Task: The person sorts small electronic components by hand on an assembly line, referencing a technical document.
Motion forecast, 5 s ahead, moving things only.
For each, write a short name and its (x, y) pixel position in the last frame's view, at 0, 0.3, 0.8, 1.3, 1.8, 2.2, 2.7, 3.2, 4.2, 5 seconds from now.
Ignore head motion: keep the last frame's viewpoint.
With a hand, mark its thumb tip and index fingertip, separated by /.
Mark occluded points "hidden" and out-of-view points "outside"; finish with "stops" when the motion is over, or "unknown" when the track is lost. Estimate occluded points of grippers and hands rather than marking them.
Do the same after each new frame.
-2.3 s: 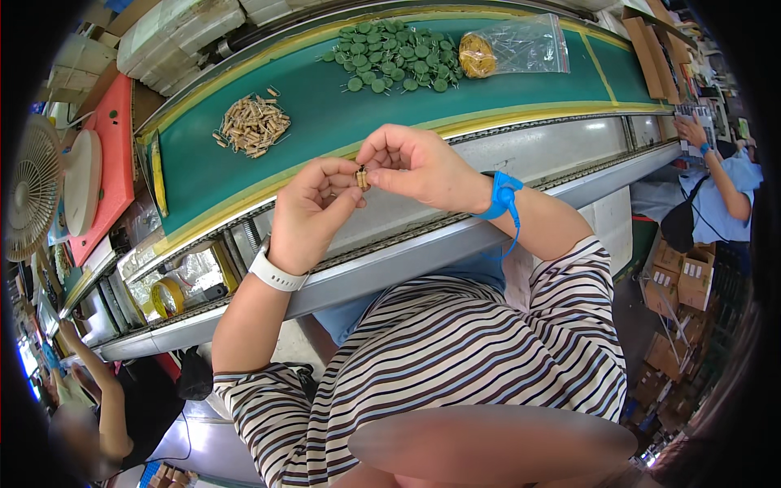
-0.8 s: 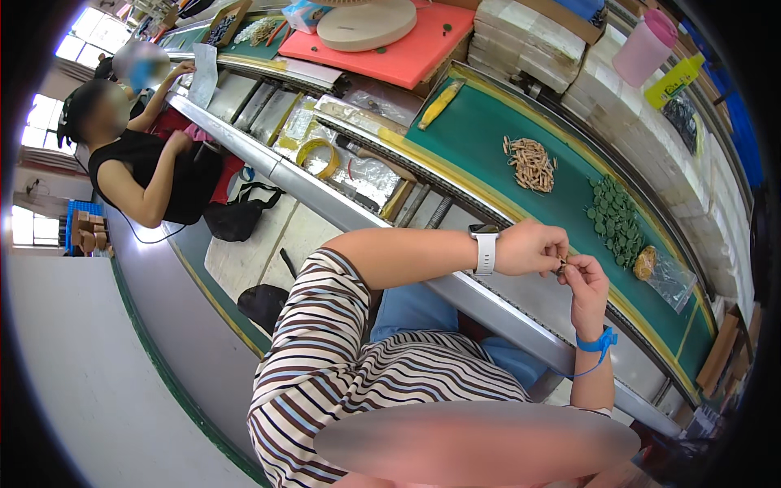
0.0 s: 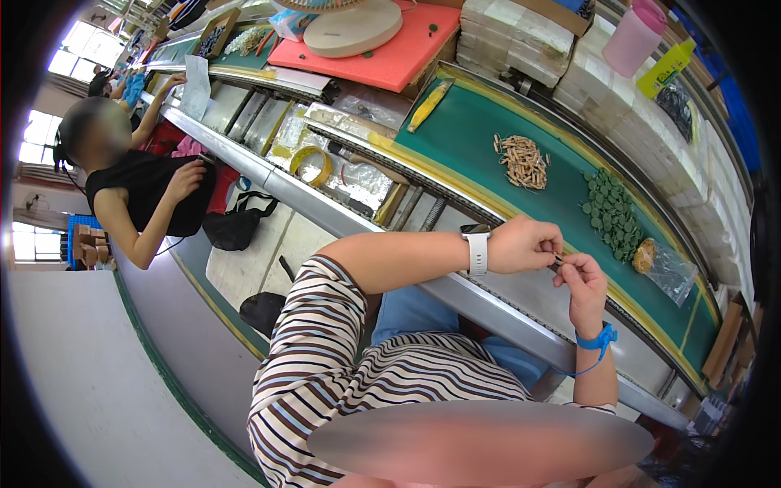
small bunch of beige resistors: (558, 261) (556, 262) (557, 263) (576, 273) (573, 258) (573, 255) (582, 233) (567, 253) (551, 273) (551, 273)
left hand: (552, 260)/(552, 252) (552, 261)/(552, 253) (551, 269)/(556, 263) (555, 258)/(558, 252) (565, 239)/(571, 234) (575, 241)/(580, 237) (572, 243)/(578, 235) (563, 246)/(572, 232) (552, 268)/(559, 258) (555, 257)/(556, 247)
right hand: (566, 267)/(563, 259) (564, 265)/(564, 258) (559, 269)/(569, 259) (582, 267)/(585, 261) (577, 252)/(578, 249) (581, 246)/(579, 244) (585, 241)/(584, 236) (572, 255)/(575, 244) (552, 279)/(555, 272) (557, 274)/(559, 265)

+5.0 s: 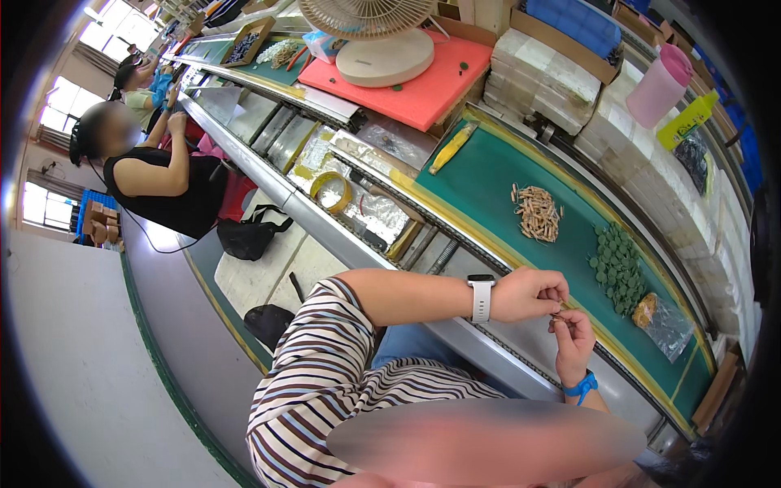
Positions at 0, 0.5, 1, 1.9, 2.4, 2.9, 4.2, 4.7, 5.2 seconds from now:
small bunch of beige resistors: (552, 323) (547, 325) (550, 326) (548, 333) (548, 334) hidden (546, 303) (544, 315) (544, 329)
left hand: (557, 309)/(560, 300) (556, 312)/(558, 303) (556, 314)/(554, 305) (551, 323)/(549, 315) (551, 323)/(543, 318) (543, 320)/(542, 313) (539, 303)/(540, 296) (542, 314)/(545, 308) (552, 316)/(555, 309)
right hand: (558, 324)/(560, 315) (553, 325)/(554, 321) (559, 320)/(551, 319) (548, 329)/(544, 331) (548, 329)/(547, 333) (541, 326)/(538, 327) (536, 322)/(535, 320) (541, 325)/(540, 323) (544, 325)/(543, 326)

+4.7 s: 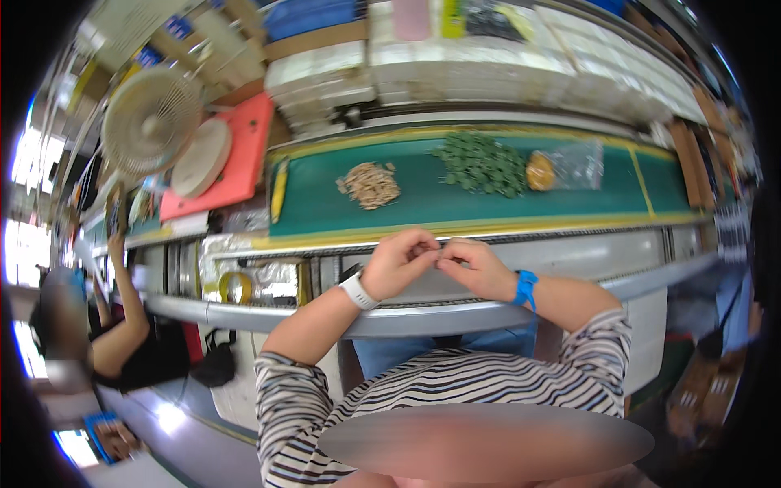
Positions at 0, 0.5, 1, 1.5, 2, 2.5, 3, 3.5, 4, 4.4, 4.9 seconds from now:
small bunch of beige resistors: (438, 256) (448, 267) (450, 266) (450, 263) (452, 264) (453, 265) (454, 265) (455, 255) (455, 251) (453, 246) (448, 250)
left hand: (434, 257)/(433, 251) (440, 252)/(439, 246) (442, 256)/(443, 248) (442, 257)/(441, 250) (438, 258)/(440, 252) (439, 259)/(440, 253) (446, 255)/(445, 246) (444, 243)/(445, 235) (440, 234)/(440, 222) (440, 231)/(439, 222) (438, 235)/(436, 228)
right hand: (442, 266)/(443, 265) (449, 263)/(449, 265) (451, 262)/(451, 265) (453, 263)/(454, 266) (448, 266)/(448, 267) (447, 269)/(446, 272) (456, 255)/(456, 262) (456, 235)/(461, 245) (455, 227)/(458, 240) (453, 225)/(457, 238) (450, 229)/(450, 243)

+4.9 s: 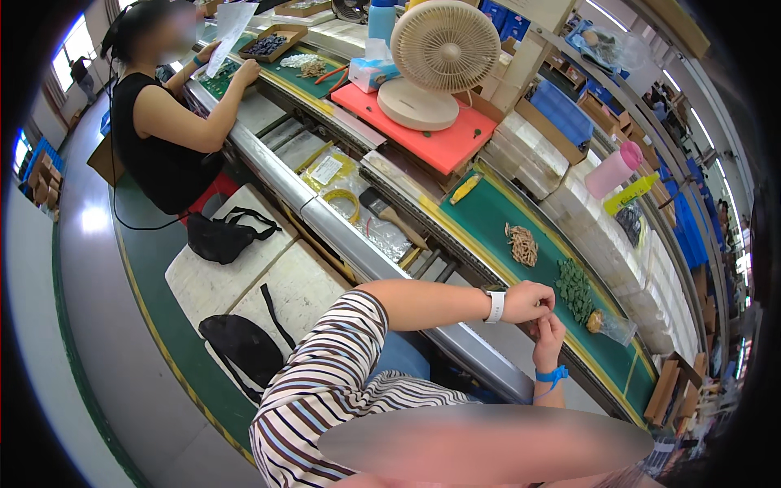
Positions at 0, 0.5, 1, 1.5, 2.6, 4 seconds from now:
small bunch of beige resistors: (537, 325) (538, 320) (540, 303) (543, 304) stops

